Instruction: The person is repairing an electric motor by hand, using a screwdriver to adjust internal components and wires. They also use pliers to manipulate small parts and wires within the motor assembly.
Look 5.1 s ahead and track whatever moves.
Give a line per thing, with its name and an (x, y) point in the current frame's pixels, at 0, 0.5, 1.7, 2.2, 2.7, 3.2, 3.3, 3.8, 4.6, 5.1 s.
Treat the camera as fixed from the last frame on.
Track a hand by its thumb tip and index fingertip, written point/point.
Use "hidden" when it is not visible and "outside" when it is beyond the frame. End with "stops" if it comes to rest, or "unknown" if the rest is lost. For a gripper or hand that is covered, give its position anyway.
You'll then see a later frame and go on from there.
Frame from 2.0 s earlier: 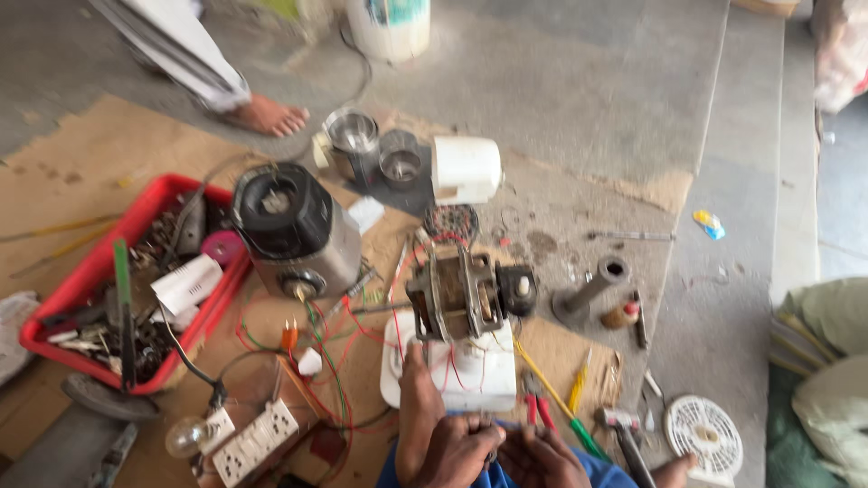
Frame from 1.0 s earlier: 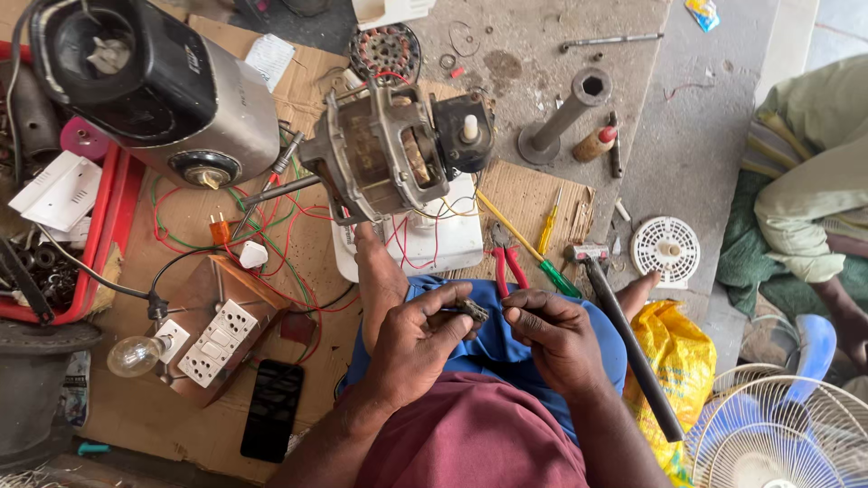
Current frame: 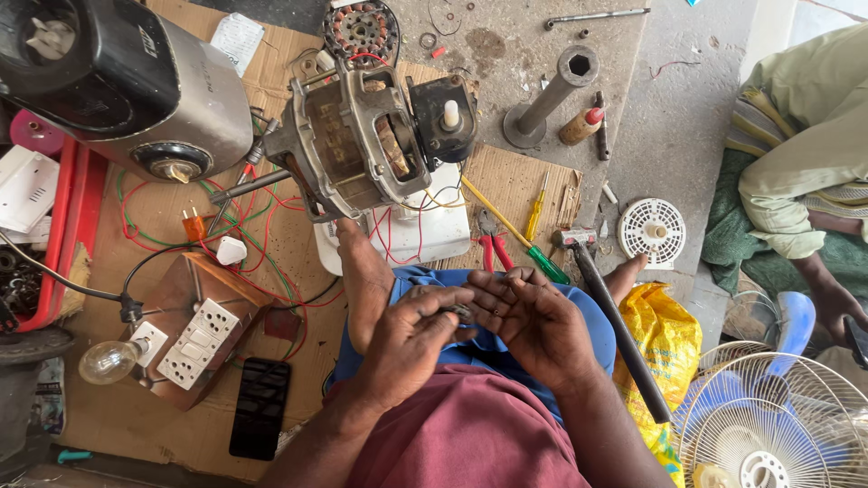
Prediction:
small dark terminal connector block: (458, 312) (456, 315) hidden hidden hidden hidden hidden (459, 319) (471, 332) (470, 333)
left hand: (459, 313)/(468, 295) (477, 310)/(473, 307) (470, 313)/(481, 307) (477, 317)/(485, 313) (490, 323)/(498, 322) (478, 317)/(486, 319) (480, 319)/(485, 322) (455, 325)/(468, 304) (466, 340)/(477, 318) (470, 341)/(478, 317)
right hand: (525, 281)/(510, 279) (517, 290)/(503, 286) (517, 309)/(508, 299) (520, 316)/(513, 302) (511, 328)/(512, 314) (505, 323)/(499, 307) (506, 321)/(497, 306) (503, 327)/(502, 318) (486, 343)/(482, 334) (489, 343)/(482, 329)

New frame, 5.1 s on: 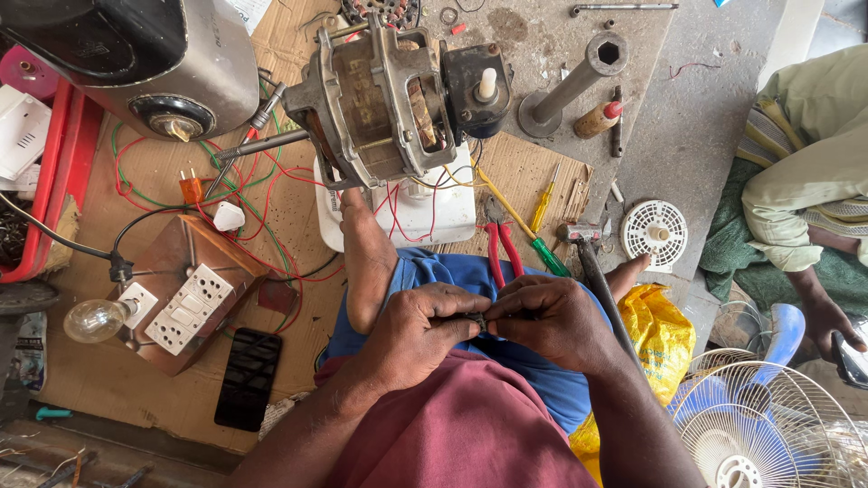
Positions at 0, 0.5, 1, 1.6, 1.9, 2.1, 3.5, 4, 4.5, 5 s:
small dark terminal connector block: (476, 320) (478, 302) (473, 288) (471, 290) (473, 294) (470, 298) hidden hidden hidden (406, 236)
small pink-handled cutting pliers: hidden hidden hidden hidden hidden hidden hidden hidden outside (515, 105)
left hand: (476, 328)/(485, 305) (471, 316)/(474, 295) (466, 306)/(463, 282) (465, 306)/(461, 286) (469, 314)/(461, 289) (473, 317)/(465, 293) (431, 197)/(415, 178) (430, 185)/(413, 163) (429, 173)/(410, 149) (419, 234)/(416, 224)
right hand: (495, 332)/(488, 317) (533, 298)/(517, 271) (535, 298)/(528, 294) (500, 307)/(499, 297) (492, 307)/(488, 294) (489, 306)/(484, 295) (519, 253)/(510, 251) (782, 24)/(655, 19) outside (546, 151)/(550, 144)

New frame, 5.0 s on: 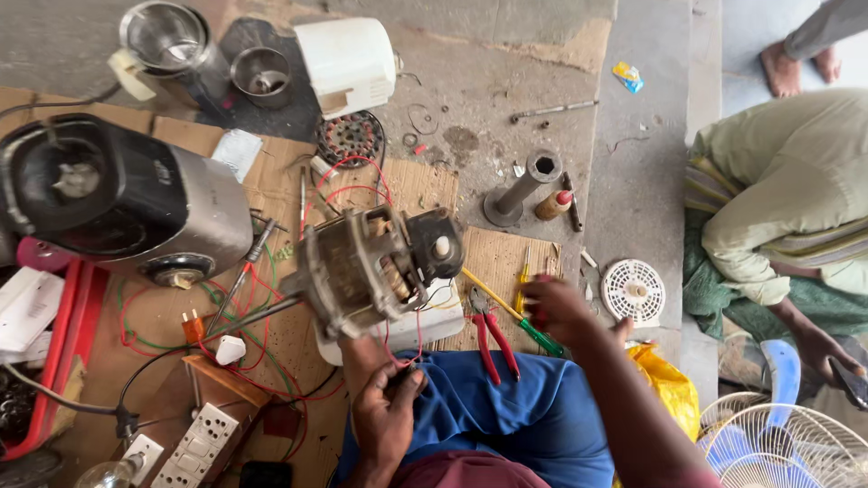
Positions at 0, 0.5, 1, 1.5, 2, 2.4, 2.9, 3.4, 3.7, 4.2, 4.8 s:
small dark terminal connector block: (403, 380) (413, 394) (424, 409) (435, 415) (438, 416) (439, 415) (441, 415) (443, 414) (443, 415) stops
small yellow screwdriver: (522, 285) (522, 285) (539, 376) (484, 436) (483, 436) (484, 434) (478, 437) (478, 435) (477, 436) (478, 440) (477, 446)
small pink-handled cutting pliers: (483, 273) (482, 297) stops
left hand: (414, 377)/(412, 367) (427, 411)/(422, 402) (441, 406)/(430, 394) (446, 416)/(437, 402) (447, 416)/(439, 402) (448, 415)/(441, 403) (448, 415)/(441, 405) (450, 417)/(443, 405) (451, 416)/(444, 406) stops
right hand: (521, 290)/(523, 284) (522, 316)/(545, 308) (561, 390)/(546, 376) (491, 451)/(492, 430) (491, 451)/(490, 432) (493, 441)/(494, 426) (491, 432)/(488, 436) (493, 446)/(494, 431) (490, 447)/(493, 431) (485, 450)/(489, 432) (496, 468)/(485, 444)

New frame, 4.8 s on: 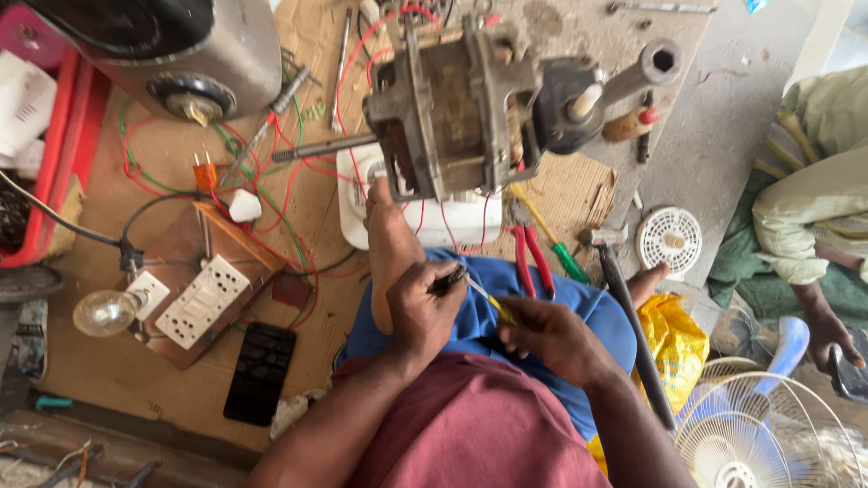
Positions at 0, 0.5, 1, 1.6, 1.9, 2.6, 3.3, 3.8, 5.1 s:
small dark terminal connector block: (453, 277) (479, 291) (504, 296) hidden hidden hidden hidden (535, 237) (510, 216)
small yellow screwdriver: (496, 305) (524, 310) (533, 309) (520, 267) (508, 255) (539, 248) (552, 243) (558, 264) (532, 257)
thin red motor lead wire: (462, 248) (462, 248) (462, 248) (480, 245) (481, 241) (482, 234) (499, 216) (499, 213) (487, 221)
left hand: (462, 276)/(453, 267) (487, 305)/(474, 291) (512, 321)/(498, 297) (465, 290)/(471, 252) (487, 298)/(516, 243) (482, 236)/(485, 230) (498, 218)/(496, 217) (499, 223)/(501, 210) (499, 223)/(495, 223)
right hand: (505, 327)/(493, 304) (503, 299)/(492, 292) (524, 293)/(499, 278) (473, 267)/(474, 257) (465, 247)/(464, 250) (494, 244)/(495, 243) (514, 225)/(507, 229) (558, 233)/(534, 205) (527, 227)/(521, 199)

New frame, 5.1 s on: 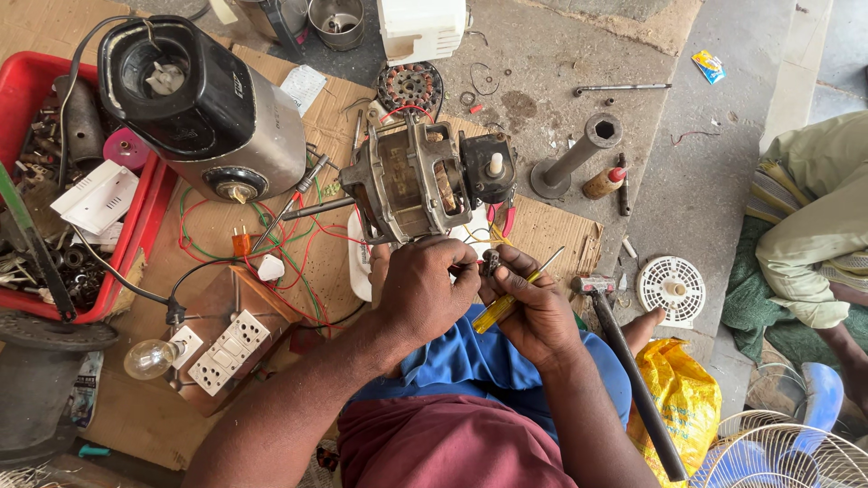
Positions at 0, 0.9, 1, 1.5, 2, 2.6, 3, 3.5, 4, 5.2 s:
thin red motor lead wire: (468, 267) (467, 265) (468, 265) (469, 265) (478, 268) stops
right hand: (504, 271)/(498, 249) (497, 271)/(492, 254) (497, 270)/(492, 252) (486, 265)/(482, 261) (489, 287)/(493, 275) (487, 273)/(484, 273) (502, 258)/(496, 272) (491, 272)/(490, 264) (496, 262)/(493, 259) (497, 263)/(487, 265)

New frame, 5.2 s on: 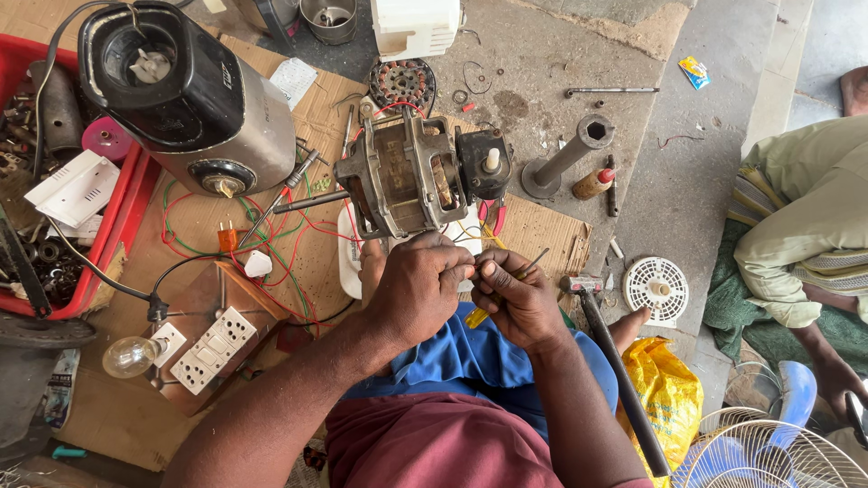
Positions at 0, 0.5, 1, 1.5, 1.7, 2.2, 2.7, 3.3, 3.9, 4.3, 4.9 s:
small dark terminal connector block: hidden hidden hidden (496, 266) (490, 263) (486, 258) (481, 258) (478, 257) (475, 253) (468, 260) (464, 260)
small yellow screwdriver: (499, 293) (487, 300) (508, 311) (506, 306) (504, 301) (499, 294) (501, 296) (498, 300) (496, 301) (492, 306) (486, 308)
thin red motor lead wire: (475, 267) (476, 266) (471, 263) (475, 267) (476, 265) (471, 263) (467, 259) (465, 258) (450, 251) (442, 250) (437, 247)
left hand: (468, 268)/(471, 264) (470, 266)/(467, 266) (463, 264)/(463, 262) (468, 266)/(468, 263) (470, 268)/(469, 266) (473, 265)/(470, 268) (470, 263)/(464, 263) (468, 255)/(464, 257) (458, 276)/(447, 260) (456, 263)/(459, 259) (446, 261)/(450, 251)
right hand: (491, 264)/(481, 266) (488, 261)/(479, 261) (506, 274)/(494, 265) (504, 279)/(496, 254) (498, 279)/(500, 255) (490, 276)/(494, 253) (493, 272)/(489, 251) (489, 269)/(483, 251) (487, 264)/(489, 247) (477, 271)/(475, 251) (465, 273)/(466, 255)

